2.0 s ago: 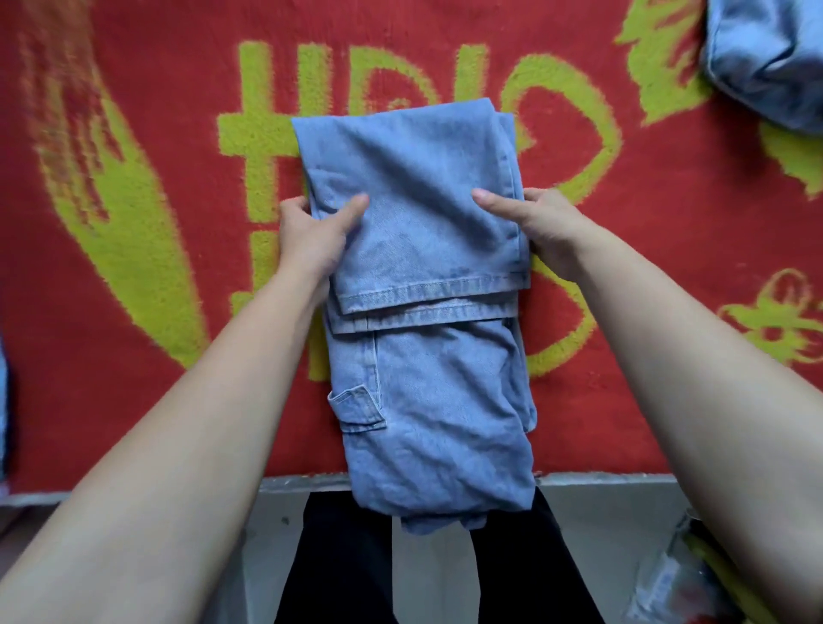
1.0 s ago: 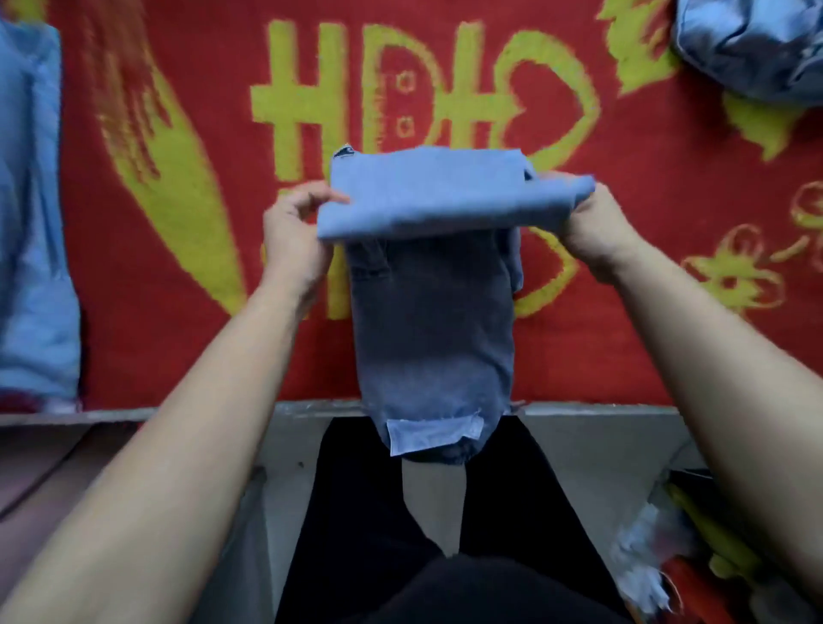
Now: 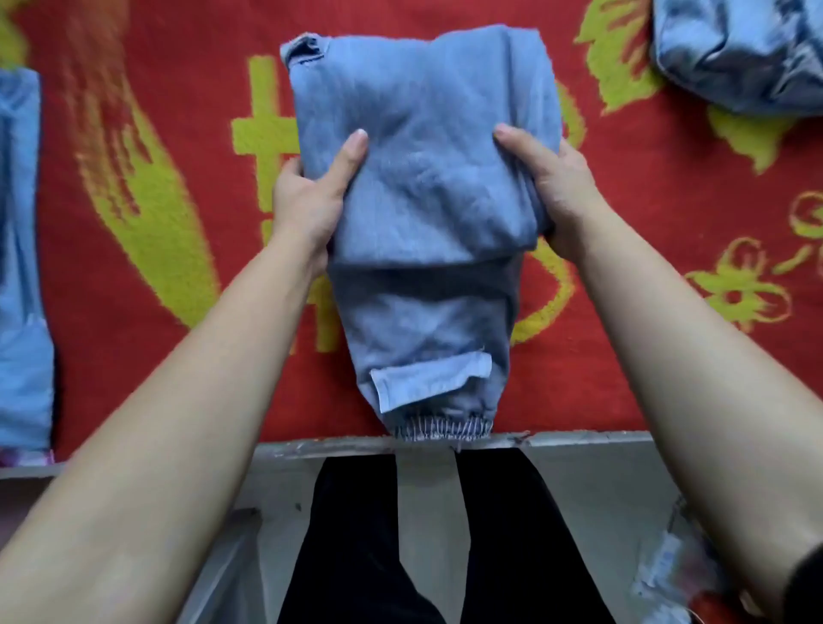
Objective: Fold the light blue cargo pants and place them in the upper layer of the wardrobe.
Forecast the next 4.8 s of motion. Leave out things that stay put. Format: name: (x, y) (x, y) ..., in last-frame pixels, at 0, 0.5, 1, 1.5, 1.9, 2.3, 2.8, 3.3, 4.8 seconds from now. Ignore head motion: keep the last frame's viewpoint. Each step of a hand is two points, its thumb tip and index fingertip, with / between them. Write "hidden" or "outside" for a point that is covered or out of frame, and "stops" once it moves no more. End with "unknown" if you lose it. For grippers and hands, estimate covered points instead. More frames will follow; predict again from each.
light blue cargo pants: (424, 225) (415, 230) (413, 226) (418, 243) (420, 243) (419, 236) (413, 144) (407, 145) (398, 205)
left hand: (367, 146)/(343, 156) (397, 138)/(378, 77) (396, 144)/(360, 85) (422, 370)/(374, 372) (406, 303)/(337, 322) (396, 339)/(403, 360) (296, 83)/(324, 111) (374, 157)/(307, 134) (313, 259)/(244, 248)
right hand: (492, 142)/(499, 143) (464, 152)/(482, 92) (462, 167)/(507, 115) (468, 366)/(466, 390) (472, 349)/(501, 309) (473, 359)/(461, 372) (520, 55)/(498, 94) (456, 148)/(498, 103) (497, 189)/(582, 41)

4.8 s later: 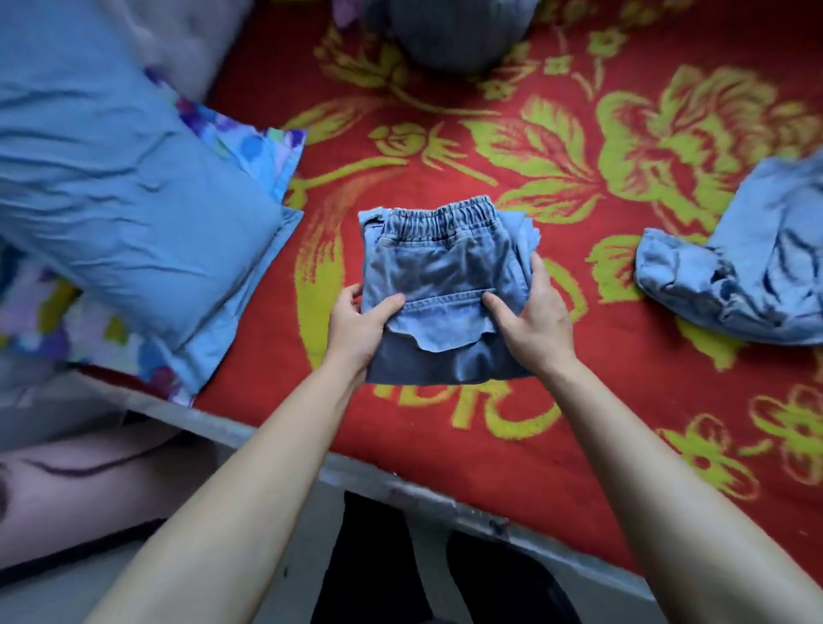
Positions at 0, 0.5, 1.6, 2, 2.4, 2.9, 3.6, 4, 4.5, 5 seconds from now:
light blue cargo pants: (445, 293) (313, 434) hidden hidden hidden hidden hidden hidden hidden hidden
left hand: (404, 299)/(377, 293) (116, 540)/(182, 467) unknown
right hand: (485, 294)/(531, 252) (437, 425)/(432, 303) unknown

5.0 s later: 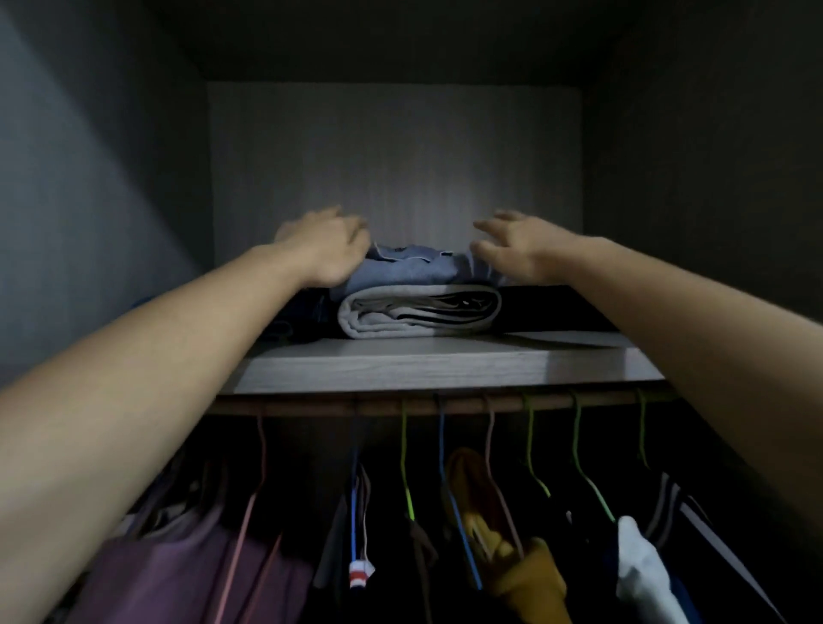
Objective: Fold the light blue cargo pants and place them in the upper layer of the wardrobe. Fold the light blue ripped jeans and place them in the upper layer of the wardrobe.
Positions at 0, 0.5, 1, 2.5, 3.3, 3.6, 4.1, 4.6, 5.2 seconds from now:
left hand: (365, 229)/(360, 221) (362, 357)/(347, 270) outside unknown
right hand: (473, 244)/(477, 220) (558, 356)/(560, 278) unknown

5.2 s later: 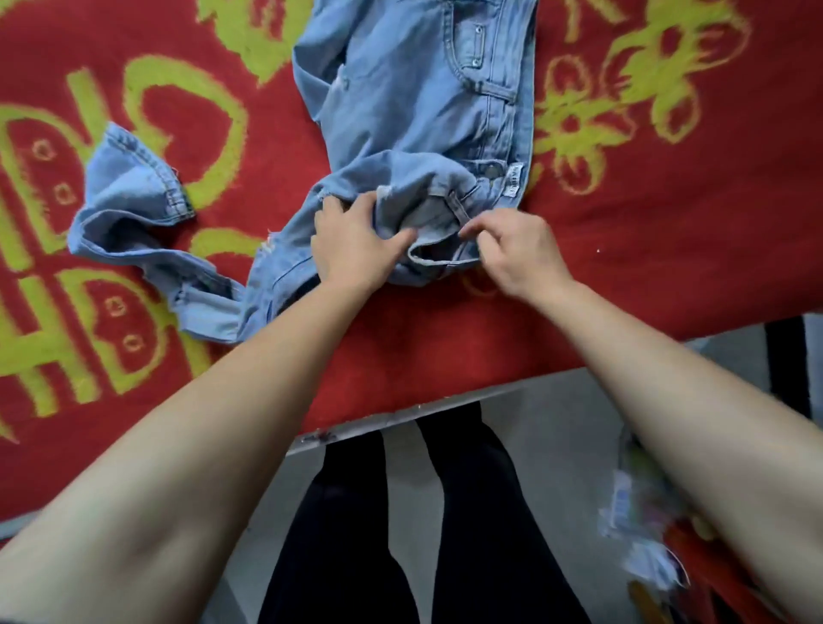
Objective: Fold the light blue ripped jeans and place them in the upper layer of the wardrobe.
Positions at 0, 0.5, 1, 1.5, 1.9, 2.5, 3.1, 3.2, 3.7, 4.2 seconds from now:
light blue ripped jeans: (392, 167) (387, 170) (313, 144) hidden hidden hidden hidden hidden (359, 144) (380, 258)
left hand: (420, 228)/(381, 194) (436, 265)/(430, 245) (136, 135)/(18, 35) unknown
right hand: (487, 236)/(465, 228) (522, 122)/(493, 86) outside unknown

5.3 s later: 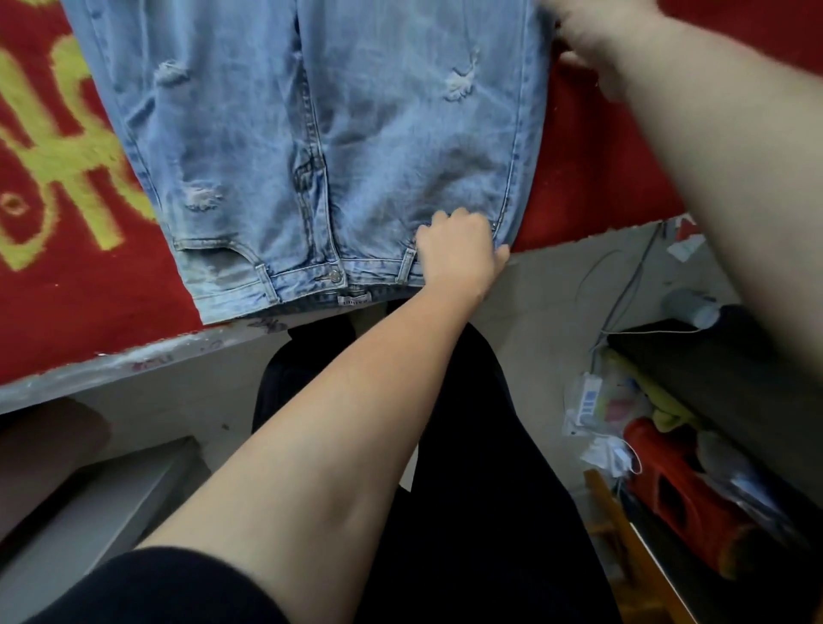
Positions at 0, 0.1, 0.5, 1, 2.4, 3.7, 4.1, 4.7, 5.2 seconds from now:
light blue ripped jeans: (321, 135) (323, 126) (218, 55) (208, 138) (239, 145) (247, 134) (231, 96) (221, 51) (191, 26)
left hand: (509, 244)/(473, 238) (498, 244)/(481, 250) (294, 248)/(275, 262) (179, 262)/(188, 269) (221, 324)/(217, 321) (222, 270)/(217, 286) (176, 220)/(168, 211) outside outside
right hand: outside/(535, 6) outside outside (90, 59)/(52, 47) (317, 258)/(341, 279) (332, 236)/(365, 263) (353, 163)/(378, 162) outside outside

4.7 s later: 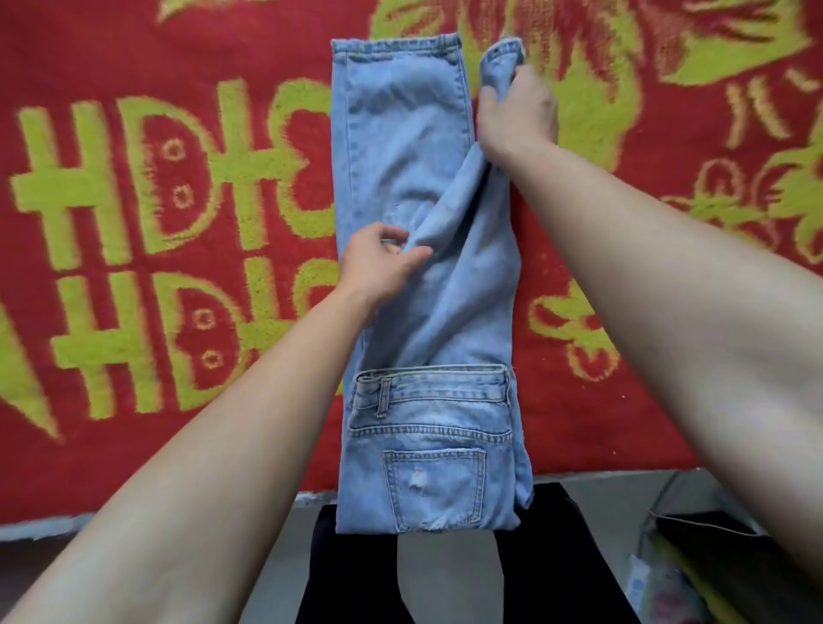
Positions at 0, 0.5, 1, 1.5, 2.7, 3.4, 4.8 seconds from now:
light blue ripped jeans: (431, 289) (414, 271) (416, 269) (414, 265) (420, 363) (422, 268) (425, 341)
left hand: (429, 246)/(408, 237) (361, 181)/(360, 195) (358, 84)/(345, 92) (341, 79)/(342, 46) (416, 358)/(337, 295) (374, 138)/(371, 104) (411, 346)/(388, 293)
right hand: (492, 81)/(514, 80) (449, 64)/(460, 52) (438, 50)/(456, 72) (458, 68)/(454, 40) (451, 345)/(483, 317) (483, 123)/(488, 100) (436, 365)/(455, 305)

